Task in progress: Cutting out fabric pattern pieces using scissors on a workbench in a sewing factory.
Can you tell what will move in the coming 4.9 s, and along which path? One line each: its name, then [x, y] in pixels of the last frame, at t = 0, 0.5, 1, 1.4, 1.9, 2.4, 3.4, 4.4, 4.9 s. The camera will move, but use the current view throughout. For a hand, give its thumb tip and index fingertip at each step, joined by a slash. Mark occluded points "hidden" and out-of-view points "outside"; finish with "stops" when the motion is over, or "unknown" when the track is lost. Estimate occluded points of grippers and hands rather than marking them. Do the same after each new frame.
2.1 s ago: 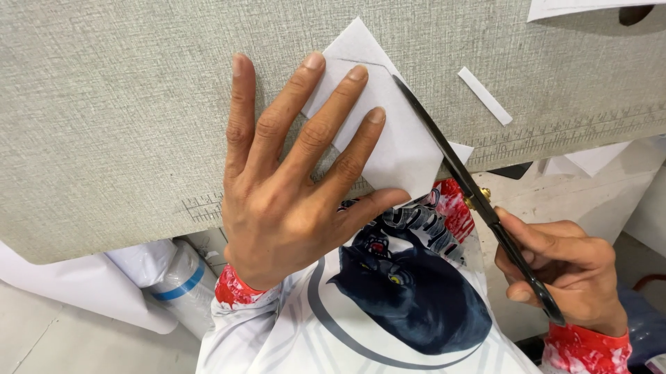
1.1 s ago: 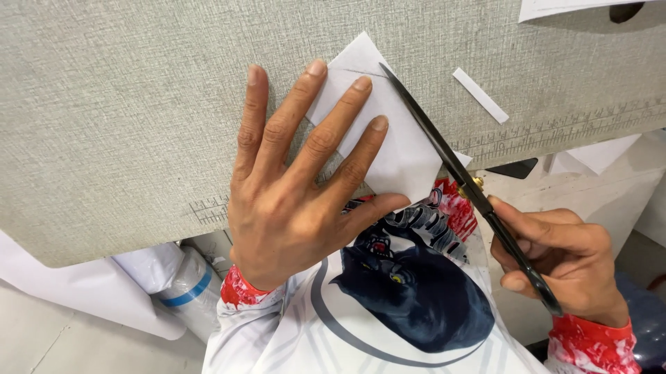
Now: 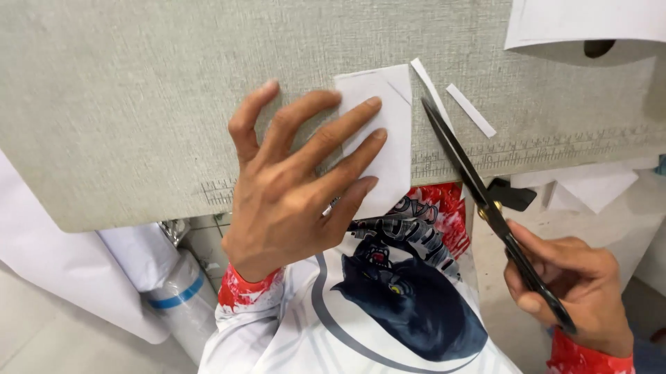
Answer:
black tailor's scissors: [489, 211] [482, 215] [473, 212] [471, 211] [470, 212] [471, 213] [486, 208] [485, 213] [481, 205]
left hand: [381, 172]/[379, 138] [389, 190]/[374, 144] [390, 186]/[371, 140] [391, 185]/[372, 140] [389, 185]/[370, 139] [388, 182]/[370, 140] [366, 162]/[376, 136] [376, 172]/[376, 137] [374, 171]/[371, 140]
right hand: [514, 301]/[514, 224] [521, 299]/[504, 223] [502, 295]/[496, 218] [496, 296]/[495, 219] [492, 300]/[495, 223] [488, 298]/[496, 225] [512, 301]/[512, 222] [527, 298]/[507, 221] [516, 288]/[500, 213]

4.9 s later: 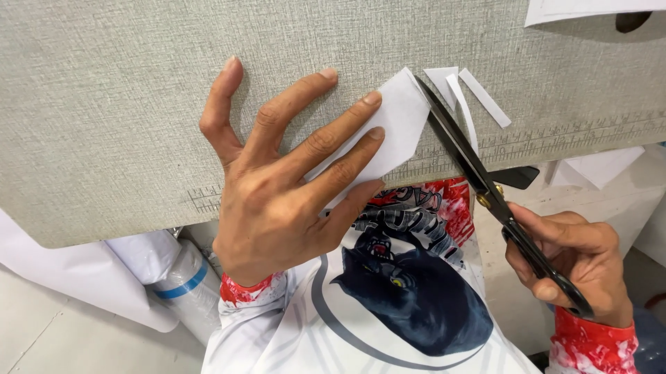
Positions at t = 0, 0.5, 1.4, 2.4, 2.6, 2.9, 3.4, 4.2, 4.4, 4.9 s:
black tailor's scissors: [493, 197] [492, 197] [491, 201] [489, 194] [489, 196] [486, 197] [482, 194] [629, 61] outside outside
white fabric pattern piece: [381, 140] [381, 139] [381, 142] [383, 144] [382, 144] [384, 143] [390, 150] [350, 92] hidden hidden
left hand: [383, 178]/[377, 140] [384, 176]/[378, 138] [386, 177]/[378, 142] [383, 175]/[377, 144] [384, 177]/[378, 146] [387, 178]/[380, 146] [401, 189]/[389, 149] [310, 112]/[331, 61] unknown
right hand: [532, 287]/[514, 205] [524, 292]/[516, 209] [519, 293]/[519, 211] [520, 289]/[515, 204] [515, 289]/[516, 206] [510, 289]/[513, 207] [505, 284]/[509, 204] [571, 186]/[665, 148] [577, 149]/[662, 90] [513, 163]/[539, 69]

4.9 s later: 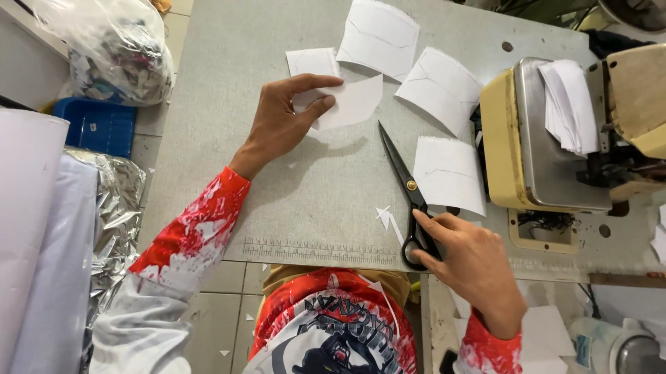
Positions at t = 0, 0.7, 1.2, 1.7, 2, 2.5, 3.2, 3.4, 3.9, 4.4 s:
white fabric pattern piece: [343, 103] [369, 131] [390, 116] [391, 114] [394, 112] [388, 102] [388, 110] [393, 98] [395, 109] [395, 113]
left hand: [334, 102]/[340, 81] [359, 122]/[369, 103] [349, 114]/[350, 80] [350, 115]/[350, 77] [353, 112]/[350, 75] [349, 103]/[343, 72] [352, 103]/[347, 75] [358, 112]/[352, 75] [356, 107]/[359, 90] [356, 112]/[357, 90]
right hand: [413, 255]/[414, 212] [399, 129]/[405, 99] [427, 115]/[430, 103] [431, 111]/[433, 101] [440, 108]/[437, 98] [415, 126]/[442, 81] [424, 116]/[421, 122] [431, 111]/[427, 119] stops

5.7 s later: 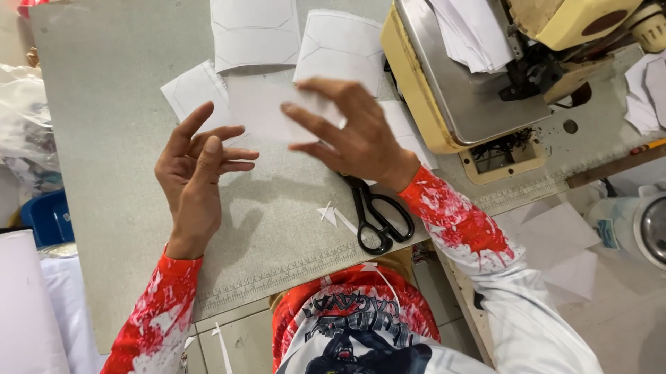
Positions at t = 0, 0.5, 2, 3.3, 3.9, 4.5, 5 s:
black tailor's scissors: [358, 189] [358, 189] [358, 189] [389, 264] [395, 268] [384, 262] [381, 261]
white fabric pattern piece: [279, 106] [450, 6] [431, 42] hidden hidden hidden hidden
white fabric piece with frayed edge: [198, 96] [198, 96] [219, 146] [279, 177] [282, 179] [290, 187] [289, 186]
left hand: [216, 139]/[212, 106] [272, 161]/[262, 133] [228, 148]/[204, 126] [300, 210]/[264, 150] [305, 216]/[267, 153] [317, 221]/[272, 157] [315, 225]/[273, 158]
right hand: [286, 144]/[288, 102] [426, 19]/[444, 0] [414, 109]/[421, 129] [436, 310]/[408, 269] [431, 319]/[412, 271] [416, 320]/[404, 270] [416, 315]/[397, 269]

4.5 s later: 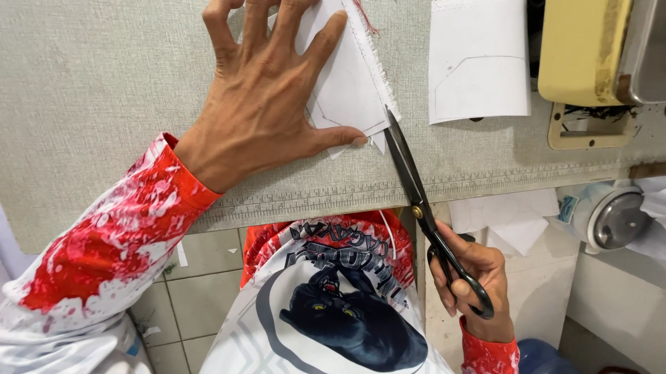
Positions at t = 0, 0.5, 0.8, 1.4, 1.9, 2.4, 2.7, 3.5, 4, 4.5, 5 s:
black tailor's scissors: [420, 210] [415, 207] [427, 222] [448, 249] [409, 280] [440, 238] [438, 232] [427, 219] stops
white fabric piece with frayed edge: [349, 81] [349, 79] [346, 70] [349, 77] [338, 81] [346, 92] [346, 90] [354, 90] stops
short white fabric strip: hidden hidden hidden [402, 157] [353, 198] hidden hidden hidden hidden hidden hidden
triangular white fabric scrap: [379, 142] [379, 142] [379, 142] [379, 142] [329, 224] hidden hidden hidden hidden hidden hidden
left hand: [372, 145]/[338, 21] [368, 148]/[339, 22] [364, 143]/[333, 12] [364, 134]/[339, 24] [357, 127]/[336, 9] [363, 151]/[344, 32] [360, 149]/[341, 37] [377, 153]/[341, 35] [382, 152]/[342, 36] [379, 154]/[344, 36] [379, 155]/[347, 38]
right hand: [454, 288]/[442, 225] [452, 280]/[433, 221] [460, 298]/[447, 236] [497, 330]/[465, 256] [457, 347]/[427, 280] [485, 316]/[460, 247] [478, 312]/[457, 244] [478, 290]/[449, 240] [445, 290]/[445, 231] [458, 293]/[448, 231] [451, 295]/[444, 234]

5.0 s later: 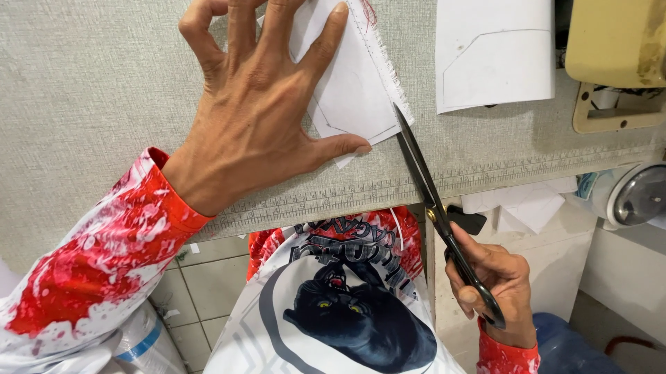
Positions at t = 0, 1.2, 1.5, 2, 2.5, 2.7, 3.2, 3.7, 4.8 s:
black tailor's scissors: [436, 212] [437, 217] [432, 212] [430, 212] [428, 208] [427, 207] [425, 202] [426, 204] [421, 195]
white fabric piece with frayed edge: [353, 81] [351, 83] [353, 86] [353, 88] [355, 91] [355, 91] [358, 97] [359, 100] [363, 108]
left hand: [380, 150]/[338, 13] [380, 154]/[340, 16] [380, 162]/[344, 22] [378, 164]/[343, 23] [380, 167]/[345, 30] [380, 169]/[345, 28] [374, 178]/[348, 35] [382, 179]/[348, 39] [382, 183]/[355, 50]
right hand: [462, 296]/[455, 228] [456, 298]/[456, 232] [457, 293]/[451, 228] [451, 293]/[450, 227] [449, 290]/[447, 224] [446, 292]/[446, 225] [447, 287]/[444, 221] [442, 291]/[446, 223] [439, 283]/[440, 216]

